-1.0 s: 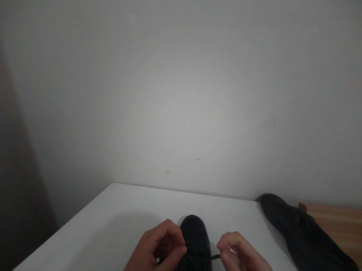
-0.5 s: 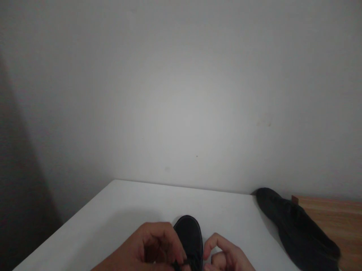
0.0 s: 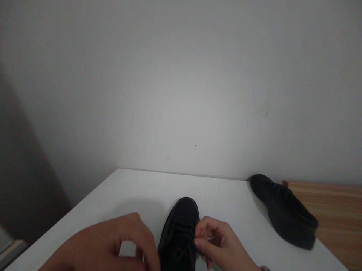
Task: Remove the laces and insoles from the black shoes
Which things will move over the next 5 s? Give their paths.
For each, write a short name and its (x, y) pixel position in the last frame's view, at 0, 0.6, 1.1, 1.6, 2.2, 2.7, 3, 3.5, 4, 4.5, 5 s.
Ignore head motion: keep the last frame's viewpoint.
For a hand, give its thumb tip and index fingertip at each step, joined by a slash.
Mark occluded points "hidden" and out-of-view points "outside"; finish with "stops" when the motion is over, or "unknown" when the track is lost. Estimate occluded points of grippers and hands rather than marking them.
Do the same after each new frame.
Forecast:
black shoelace: (181, 232) (196, 228) (208, 215) (198, 219) (200, 217) (204, 213) (202, 215) (200, 216) (208, 178) (197, 170) hidden
left hand: (149, 260)/outside (186, 223)/(181, 223) (179, 194)/(170, 195) (185, 216)/(179, 218) (186, 210)/(181, 209) (161, 191)/(157, 191) unknown
right hand: (190, 241)/(197, 241) (201, 215)/(209, 219) (250, 191)/(242, 195) (206, 230)/(211, 226) (211, 214)/(214, 216) (247, 187)/(240, 188) unknown

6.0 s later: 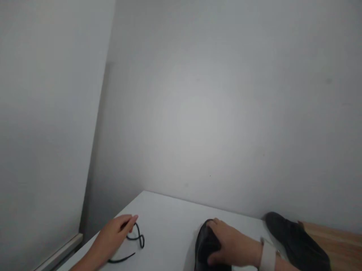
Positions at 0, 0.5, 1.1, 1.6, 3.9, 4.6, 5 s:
black shoe: (208, 247) (214, 247) (214, 252) (220, 266) (214, 247) (140, 199) (139, 203)
black shoe: (298, 242) (298, 242) (298, 242) (298, 242) (298, 242) (297, 244) (299, 255)
black shoelace: (134, 239) (123, 242) (111, 246) stops
left hand: (137, 219)/(129, 235) (157, 218)/(157, 216) (212, 224)/(207, 225) (213, 220)/(208, 223) outside (133, 204)/(132, 203) (132, 210)/(131, 208)
right hand: (212, 259)/(207, 231) (212, 232)/(214, 234) (212, 216)/(217, 225) (225, 266)/(226, 264) (252, 264)/(243, 250) (312, 248)/(313, 236) (292, 244)/(298, 247)

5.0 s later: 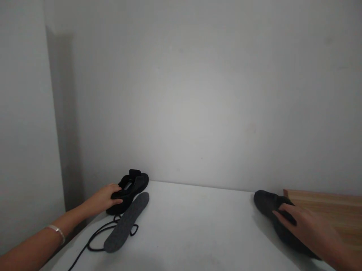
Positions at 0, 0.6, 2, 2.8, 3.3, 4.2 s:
black shoe: (281, 218) (197, 221) (201, 249) stops
black shoelace: (274, 202) hidden (190, 213) (191, 211) (191, 209) (185, 209)
left hand: (120, 200)/(121, 197) (204, 209)/(204, 197) (176, 187)/(178, 213) (187, 201)/(183, 202) (186, 211)/(184, 208) (175, 186)/(176, 202)
right hand: (276, 210)/(281, 211) (184, 236)/(186, 247) (203, 204)/(204, 209) (204, 205)/(206, 206) (201, 213)/(203, 209) (202, 210)/(204, 211)

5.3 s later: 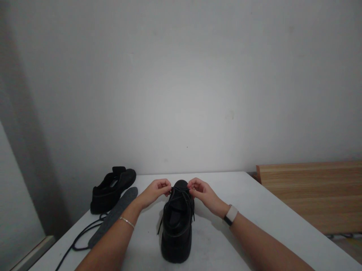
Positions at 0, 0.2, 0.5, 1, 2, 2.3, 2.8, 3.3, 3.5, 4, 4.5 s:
left hand: (174, 188)/(171, 191) (173, 189)/(170, 191) (173, 195)/(171, 195) (175, 191)/(172, 190) (157, 178)/(160, 187) (172, 185)/(174, 186) (176, 190)/(174, 191) (177, 189)/(175, 189) (177, 188)/(174, 190) (175, 183)/(173, 187) (171, 183)/(169, 179)
right hand: (187, 191)/(189, 188) (188, 187)/(189, 188) (188, 193)/(190, 194) (193, 182)/(194, 188) (205, 174)/(197, 170) (191, 186)/(189, 186) (189, 188)/(192, 190) (190, 188)/(192, 190) (190, 188)/(193, 190) (195, 182)/(196, 181) (195, 184)/(197, 182)

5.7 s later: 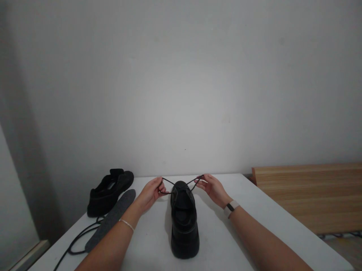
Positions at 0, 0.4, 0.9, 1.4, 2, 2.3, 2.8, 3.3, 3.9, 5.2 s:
black shoelace: (182, 187) (182, 186) (181, 188) (182, 188) (182, 143) (182, 111) (175, 143) (175, 153) (128, 155) (126, 226)
left hand: (164, 178)/(161, 186) (162, 177)/(162, 182) (173, 186)/(172, 195) (176, 189)/(176, 190) (176, 148)/(175, 149) (177, 118)/(178, 118) (158, 150)/(155, 153) (154, 136)/(152, 143) (136, 142)/(131, 151) (127, 230)/(130, 216)
right hand: (204, 174)/(202, 177) (205, 172)/(205, 176) (191, 188)/(191, 188) (189, 190)/(190, 190) (189, 146)/(191, 147) (189, 110)/(191, 110) (196, 141)/(198, 142) (197, 127)/(197, 132) (169, 175)/(166, 170) (184, 215)/(180, 217)

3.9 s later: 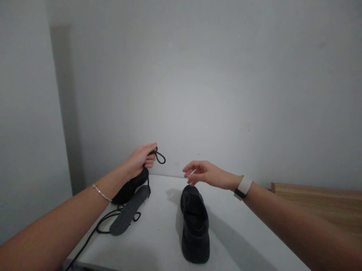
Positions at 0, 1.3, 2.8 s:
black shoelace: (155, 157) (144, 219) (127, 226)
left hand: (159, 143)/(154, 151) (142, 222)/(145, 209) (128, 210)/(132, 201)
right hand: (187, 179)/(184, 174) (196, 219)/(192, 220) (119, 261)/(125, 242)

